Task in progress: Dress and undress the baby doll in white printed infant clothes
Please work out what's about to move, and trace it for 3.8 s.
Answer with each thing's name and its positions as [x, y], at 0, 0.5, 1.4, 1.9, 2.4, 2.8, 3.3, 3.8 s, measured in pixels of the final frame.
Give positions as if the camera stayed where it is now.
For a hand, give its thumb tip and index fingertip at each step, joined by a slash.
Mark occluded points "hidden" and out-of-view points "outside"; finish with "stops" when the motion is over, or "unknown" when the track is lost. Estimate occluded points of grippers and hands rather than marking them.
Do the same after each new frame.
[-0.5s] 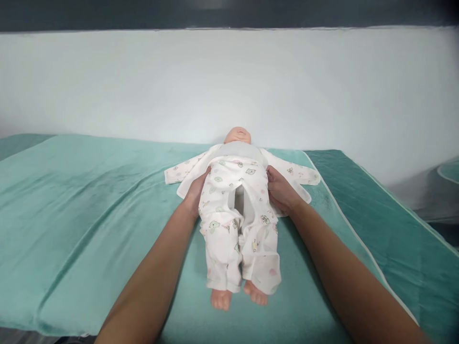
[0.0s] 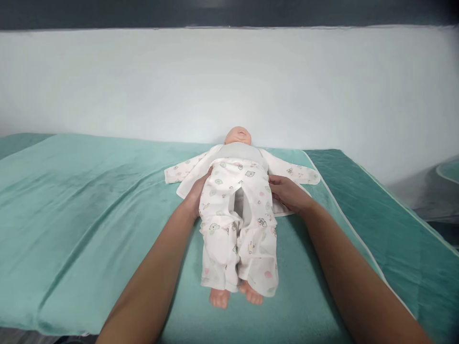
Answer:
left hand: [215, 165]/[228, 173] [219, 166]/[233, 170] [222, 172]/[226, 172] [218, 171]/[217, 174] [217, 168]/[217, 167] [226, 167]/[222, 169] [218, 146]/[216, 149] [218, 160]/[216, 167]
right hand: [260, 188]/[257, 185] [261, 190]/[253, 184] [265, 182]/[264, 178] [268, 176]/[267, 173] [268, 173]/[269, 170] [264, 169]/[264, 171] [257, 151]/[260, 158] [258, 162]/[259, 167]

